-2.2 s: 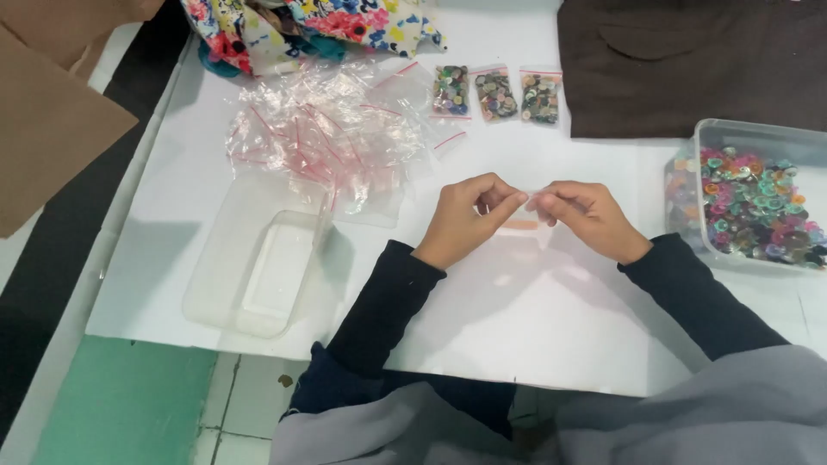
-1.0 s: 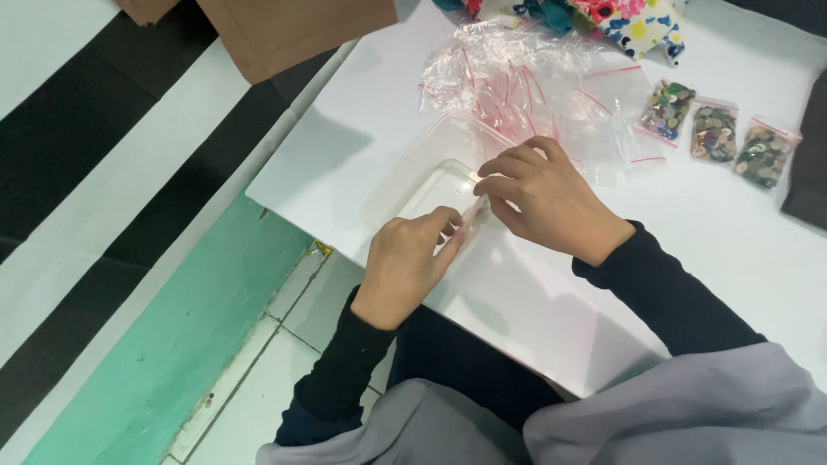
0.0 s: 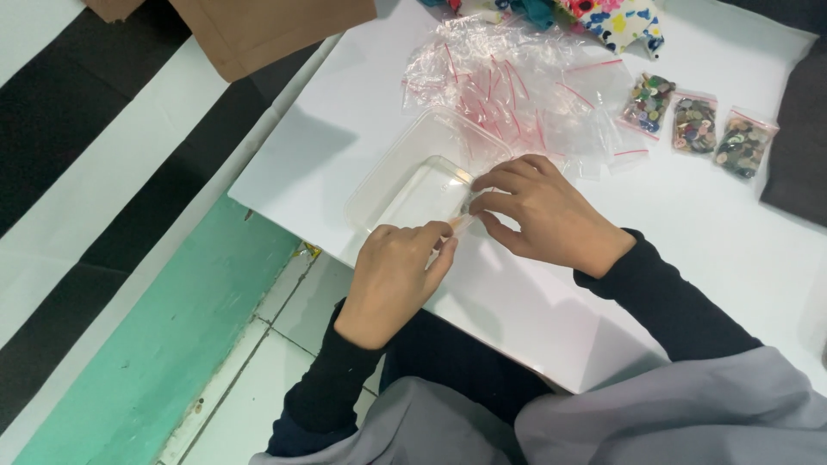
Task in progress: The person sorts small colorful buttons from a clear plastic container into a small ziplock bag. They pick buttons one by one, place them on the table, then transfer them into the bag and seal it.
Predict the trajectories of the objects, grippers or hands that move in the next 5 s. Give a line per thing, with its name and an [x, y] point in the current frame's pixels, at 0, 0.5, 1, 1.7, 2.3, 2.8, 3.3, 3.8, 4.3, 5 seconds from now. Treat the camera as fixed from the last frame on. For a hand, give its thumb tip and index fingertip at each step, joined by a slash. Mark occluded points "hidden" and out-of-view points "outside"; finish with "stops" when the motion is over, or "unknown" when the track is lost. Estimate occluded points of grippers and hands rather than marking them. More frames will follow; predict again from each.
small ziplock bag of orange buttons: [456, 225] [442, 235] [444, 240] [443, 257] stops
left hand: [453, 248]/[449, 235] [442, 257]/[433, 242] [446, 271]/[438, 259] [543, 279]/[539, 265] [685, 291]/[678, 281] [801, 332]/outside outside outside outside outside
right hand: [483, 219]/[477, 212] [470, 232]/[468, 229] [470, 237]/[461, 228] [552, 269]/[545, 248] [697, 301]/[694, 280] [811, 364]/[818, 342] outside outside outside outside

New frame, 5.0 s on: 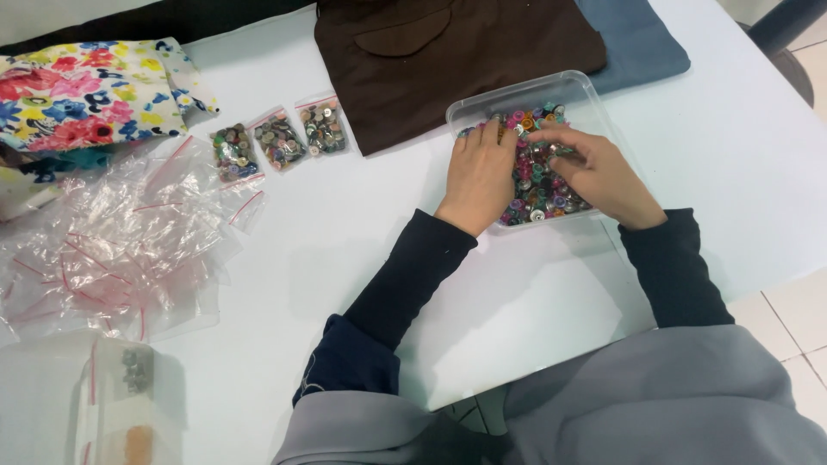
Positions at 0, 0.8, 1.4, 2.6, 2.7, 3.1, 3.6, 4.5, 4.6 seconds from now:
teal button: hidden hidden hidden [459, 199] [411, 227] [415, 220] [419, 212] stops
left hand: [498, 165]/[512, 139] [501, 166]/[515, 150] [520, 175]/[525, 167] [390, 212]/[389, 194] [389, 222]/[386, 209] stops
right hand: [552, 164]/[527, 135] [553, 155]/[535, 146] [542, 172]/[532, 147] [459, 204]/[446, 196] [413, 233]/[404, 227] [408, 216]/[402, 212] [411, 217]/[409, 206] stops

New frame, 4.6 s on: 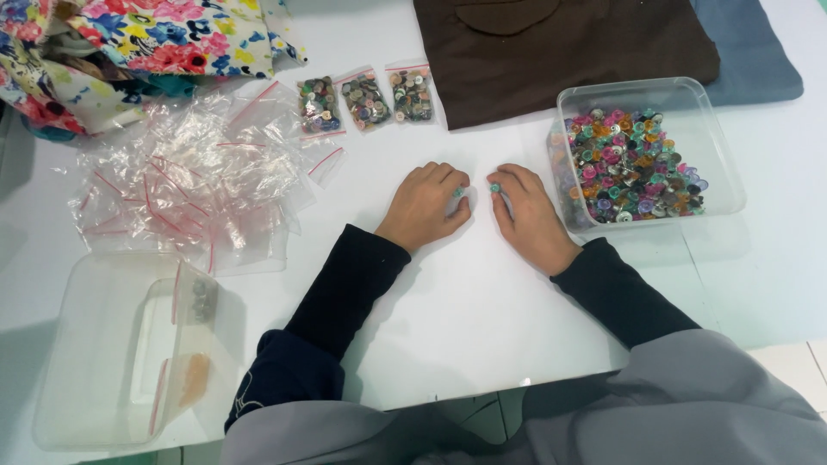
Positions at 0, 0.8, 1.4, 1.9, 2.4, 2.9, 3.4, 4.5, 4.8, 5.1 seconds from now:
teal button: hidden hidden hidden hidden hidden hidden [641, 116] [387, 194] [387, 204] [386, 203]
left hand: [466, 199]/[466, 187] [611, 182]/[631, 117] [601, 168]/[602, 158] [611, 154]/[612, 159] [621, 154]/[611, 161] [636, 159]/[637, 139] [646, 111]/[664, 89] [388, 200]/[390, 190] [389, 210]/[391, 202] [383, 212]/[387, 206]
right hand: [493, 192]/[487, 180] [629, 177]/[633, 126] [634, 175]/[630, 142] [658, 155]/[648, 137] [645, 169]/[643, 147] [646, 161]/[641, 146] [672, 129]/[660, 117] [425, 197]/[421, 190] stops

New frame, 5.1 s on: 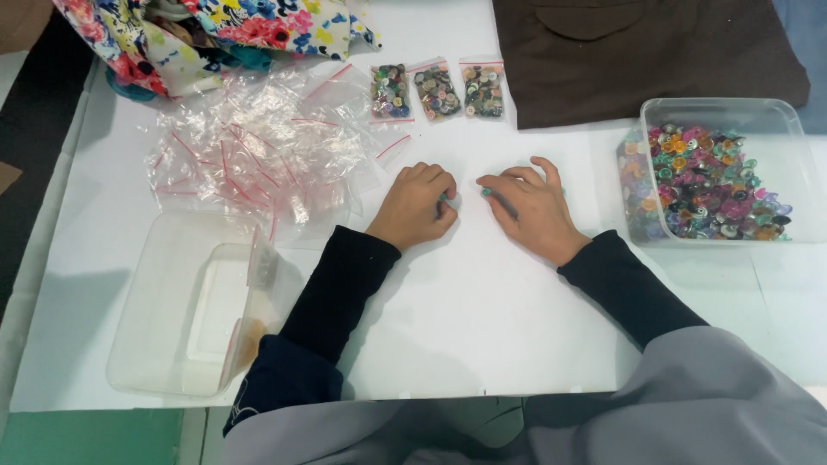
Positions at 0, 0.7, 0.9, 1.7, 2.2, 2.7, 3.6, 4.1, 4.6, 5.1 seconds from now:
left hand: [445, 204]/[449, 199] [444, 204]/[449, 195] [444, 205]/[451, 194] [457, 201]/[455, 192] [501, 197]/[506, 184] [687, 202]/[679, 183] [693, 157]/[698, 149] [706, 145]/[712, 139] [721, 146]/[730, 127] [713, 145]/[714, 141]
right hand: [490, 196]/[482, 184] [486, 198]/[482, 185] [487, 203]/[485, 184] [521, 199]/[521, 187] [563, 214]/[558, 190] [687, 202]/[702, 133] [719, 170]/[727, 145] [753, 162]/[734, 140] [779, 146]/[749, 125] [776, 130]/[758, 120]

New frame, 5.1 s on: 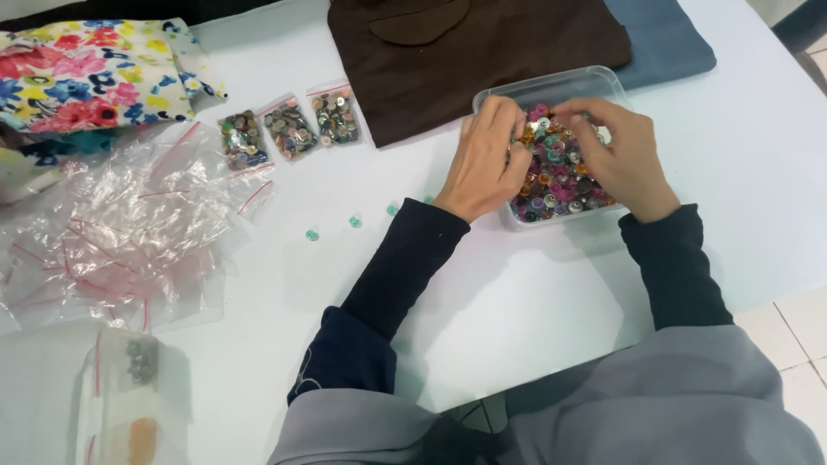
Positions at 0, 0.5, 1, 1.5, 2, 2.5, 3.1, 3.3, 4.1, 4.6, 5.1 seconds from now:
teal button: hidden [426, 208] [400, 226] [400, 226] hidden hidden hidden hidden [414, 220] stops
left hand: [518, 144]/[517, 140] [406, 225]/[419, 207] [393, 233]/[397, 222] [392, 238]/[397, 224] [398, 241]/[405, 220] [387, 239]/[399, 216] [408, 229]/[415, 209] [407, 230]/[416, 208] [408, 231]/[419, 204] [506, 180]/[516, 148] [512, 180]/[520, 192]
right hand: [572, 114]/[555, 108] [462, 215]/[426, 202] [430, 219]/[424, 211] [432, 223]/[418, 215] [425, 229]/[410, 220] [434, 222]/[420, 213] [437, 217]/[422, 210] [434, 217]/[423, 208] [429, 217]/[423, 200] [529, 168]/[513, 146] [555, 167]/[545, 151]

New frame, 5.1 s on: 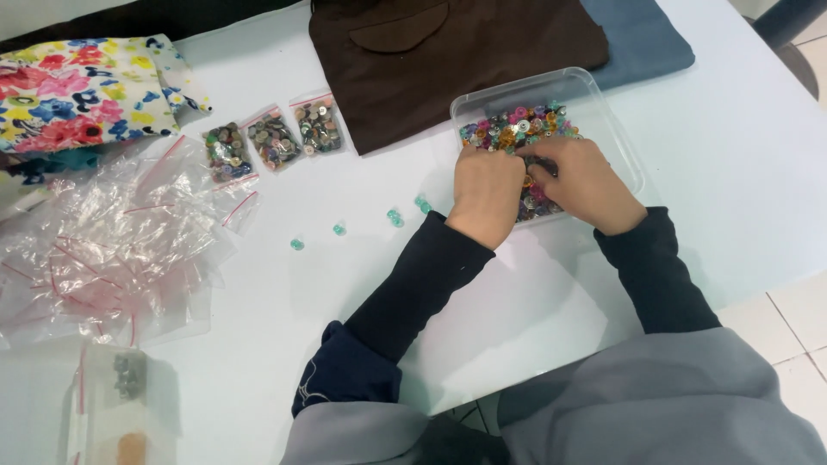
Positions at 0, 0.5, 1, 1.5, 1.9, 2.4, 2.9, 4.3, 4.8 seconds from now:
teal button: hidden hidden [511, 144] hidden hidden hidden [382, 202] hidden hidden
left hand: [491, 183]/[499, 195] [501, 169]/[504, 176] [481, 156]/[491, 131] [493, 174]/[498, 149] [487, 174]/[492, 167] [507, 161]/[514, 152] [357, 206]/[353, 182] [321, 254]/[325, 239] [324, 256]/[330, 242]
right hand: [530, 169]/[519, 153] [542, 148]/[529, 137] [518, 145]/[499, 135] [509, 184]/[504, 184] [496, 191]/[515, 195] [520, 144]/[509, 142] [376, 211]/[373, 201] [350, 242]/[351, 231] [351, 239]/[353, 226]

